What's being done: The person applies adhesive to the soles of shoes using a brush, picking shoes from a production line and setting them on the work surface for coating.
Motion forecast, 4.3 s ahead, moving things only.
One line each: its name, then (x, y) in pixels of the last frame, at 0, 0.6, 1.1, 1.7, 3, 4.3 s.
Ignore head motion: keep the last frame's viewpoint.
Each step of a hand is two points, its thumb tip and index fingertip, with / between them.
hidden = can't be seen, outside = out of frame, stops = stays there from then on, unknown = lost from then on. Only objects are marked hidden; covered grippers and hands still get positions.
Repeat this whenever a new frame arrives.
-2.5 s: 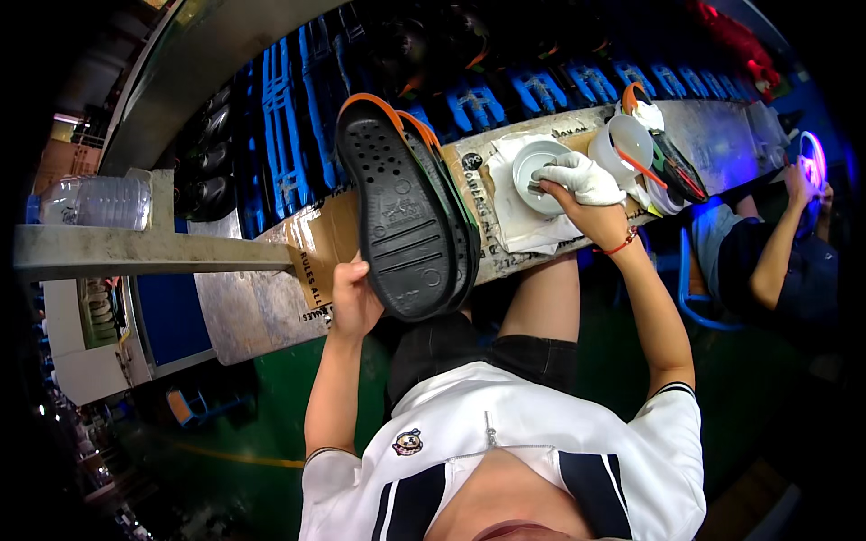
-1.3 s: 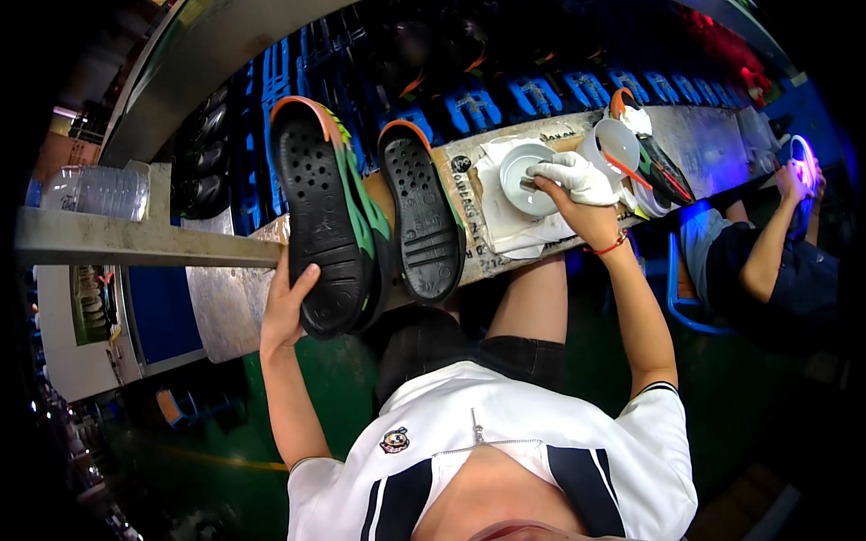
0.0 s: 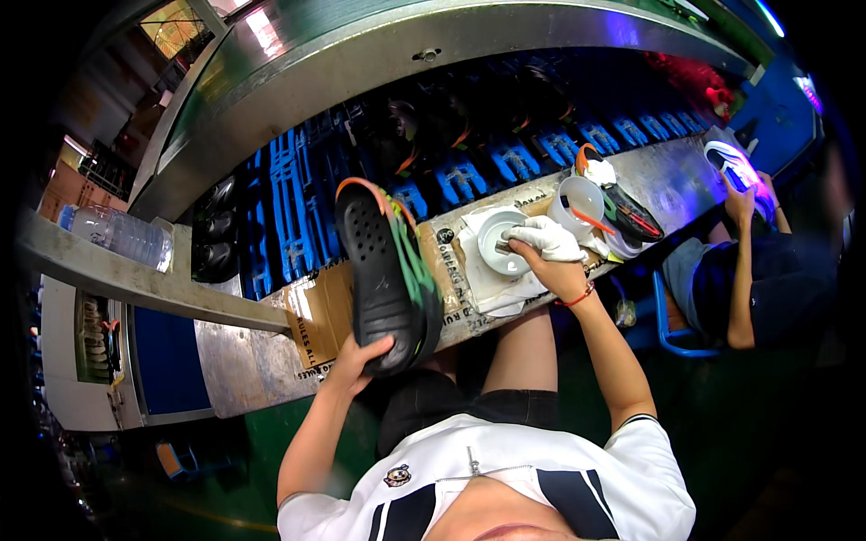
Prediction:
stack of black soles with orange and green trim: (386, 275) (297, 465) (84, 339) (92, 330) hidden hidden
black sole with orange and green trim: (417, 284) (295, 475) hidden hidden hidden hidden
white cloth: (551, 238) (560, 223) (577, 198) (594, 222) (562, 238) (674, 193)
small metal tool: (505, 243) (517, 228) (537, 227) (560, 226) (516, 240) (633, 185)
left hand: (391, 339)/(391, 318) (343, 506)/(333, 487) (97, 410)/(105, 386) (282, 456)/(286, 455) (425, 365)/(418, 374) (417, 346)/(408, 339)
right hand: (514, 244)/(513, 234) (527, 222)/(521, 213) (552, 189)/(550, 177) (568, 219)/(564, 208) (527, 239)/(525, 230) (643, 181)/(649, 179)

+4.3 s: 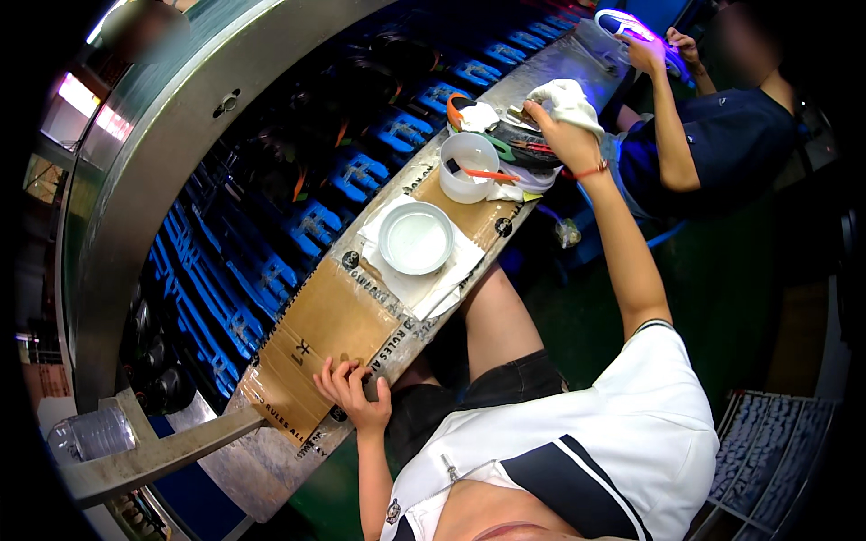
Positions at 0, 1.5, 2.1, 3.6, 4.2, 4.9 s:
white cloth: (568, 103) (562, 121) (603, 181) (549, 201) (548, 193) (562, 186)
red-handled tool: hidden hidden (560, 170) (514, 200) (516, 199) (527, 188)
small metal tool: (518, 114) (503, 132) stops
right hand: (528, 105)/(535, 99) (532, 157)/(550, 145) (564, 184)/(567, 174) (513, 212)/(526, 212) (512, 203)/(524, 204) (522, 191)/(533, 194)

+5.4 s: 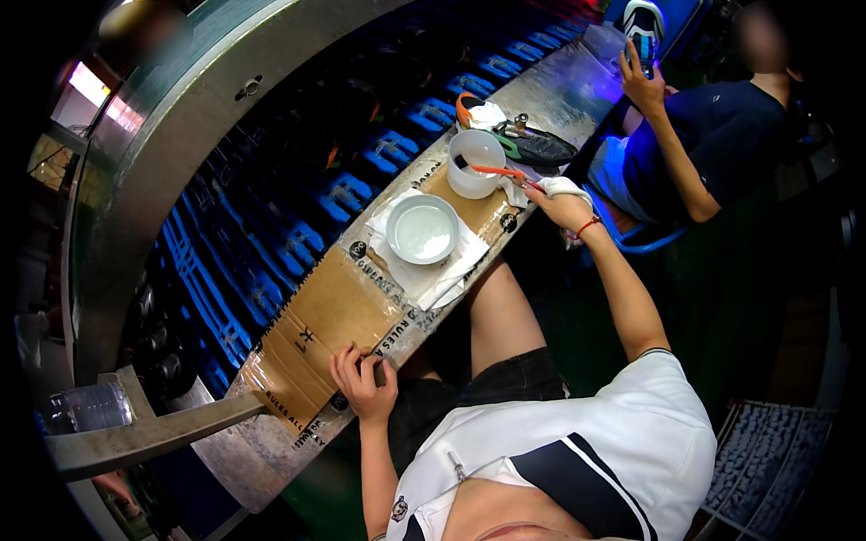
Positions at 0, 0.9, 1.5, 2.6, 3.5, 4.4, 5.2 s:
white cloth: (563, 188) (568, 182) (556, 117) (500, 159) (456, 198) (456, 176) (466, 166)
red-handled tool: (533, 187) (533, 183) (517, 119) (457, 178) (415, 227) (418, 199) (440, 193)
right hand: (527, 190)/(535, 194) (529, 188)/(539, 191) (517, 124)/(530, 124) (458, 181)/(464, 171) (424, 227)/(437, 220) (438, 193)/(442, 185) (458, 177)/(458, 174)

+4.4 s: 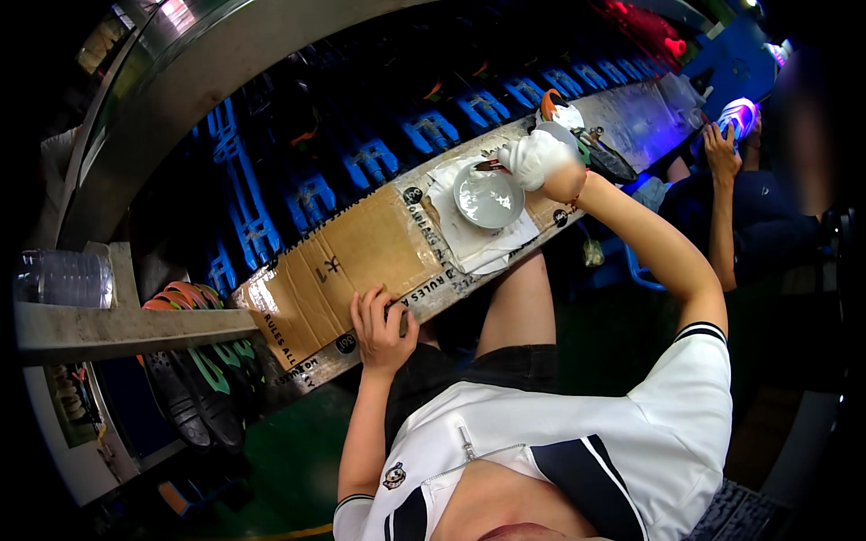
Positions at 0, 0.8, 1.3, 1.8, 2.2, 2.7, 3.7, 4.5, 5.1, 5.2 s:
white cloth: (534, 157) (547, 151) (547, 151) (556, 175) (523, 162) (520, 177) (549, 159) (520, 165) stops
red-handled tool: (490, 165) (513, 167) (512, 167) (519, 207) (474, 183) (475, 204) (514, 175) (470, 188) stops
right hand: (512, 166)/(518, 161) (536, 158)/(536, 156) (540, 160)/(536, 157) (527, 207)/(535, 200) (484, 186)/(499, 186) (485, 205)/(495, 201) (537, 176)/(535, 171) (482, 189)/(495, 188) stops

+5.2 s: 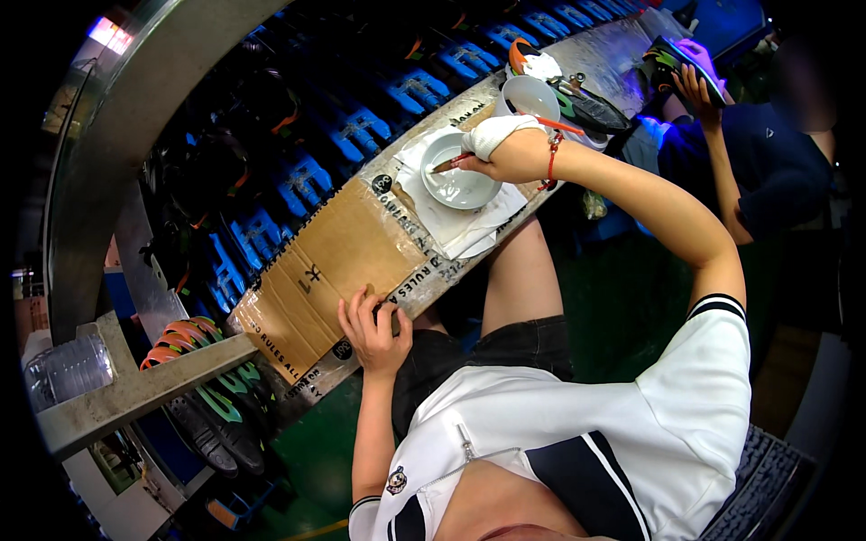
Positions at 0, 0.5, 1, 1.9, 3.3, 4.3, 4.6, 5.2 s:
white cloth: (498, 134) (541, 120) (544, 162) (567, 136) (609, 45) (594, 168) (573, 164) (590, 149)
red-handled tool: (452, 164) (495, 139) (495, 195) (517, 164) (571, 40) (559, 164) (544, 166) (526, 166)
right hand: (462, 166)/(477, 156) (513, 140)/(520, 135) (509, 195)/(524, 187) (532, 163)/(543, 157) (564, 47)/(576, 51) (554, 171)/(563, 157) (533, 172)/(544, 160) (561, 141)/(571, 126)

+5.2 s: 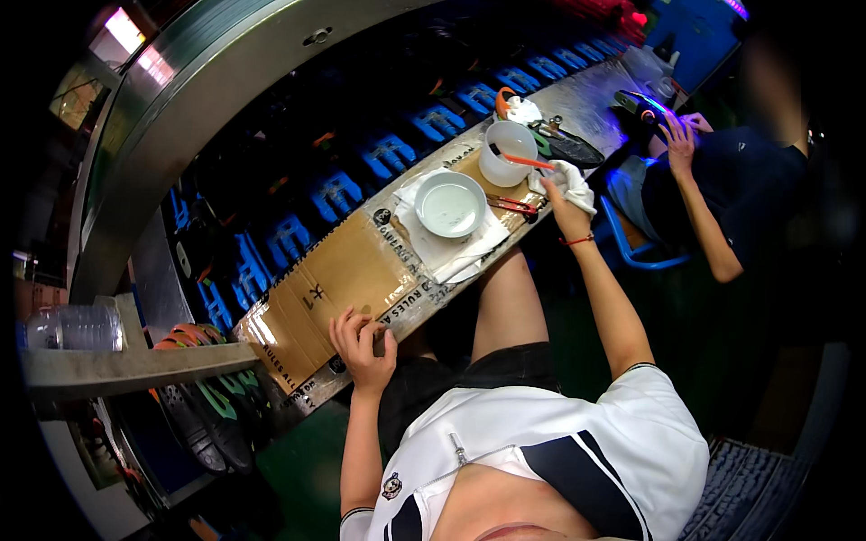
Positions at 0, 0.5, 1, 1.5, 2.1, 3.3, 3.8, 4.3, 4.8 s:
white cloth: (570, 185) (583, 114) (620, 85) (478, 213) (451, 257) (481, 237) (483, 231) (473, 236) (476, 233)
small metal tool: (552, 126) (555, 123) (576, 86) (436, 246) (416, 294) (443, 267) (451, 263) (439, 272) (444, 266)
stack of black soles with orange and green trim: (216, 399) (216, 399) (216, 399) (222, 399) (224, 395) (348, 242) stops
stack of black soles with orange and green trim: (183, 408) (183, 408) (183, 408) (183, 408) (183, 408) (183, 408) (183, 408) (190, 404) (247, 434)
left hand: (384, 333)/(380, 330) (360, 381)/(355, 381) (304, 455)/(313, 446) (233, 452)/(247, 426) (251, 433)/(250, 423) (362, 311)/(351, 294) (252, 416)/(272, 407) (215, 426)/(218, 418) (293, 473)/(281, 459)
right hand: (543, 179)/(553, 166) (555, 119)/(560, 110) (595, 85)/(591, 83) (455, 233)/(453, 227) (423, 281)/(426, 276) (455, 256)/(455, 254) (460, 249)/(457, 247) (447, 257)/(446, 253) (453, 251)/(453, 251)

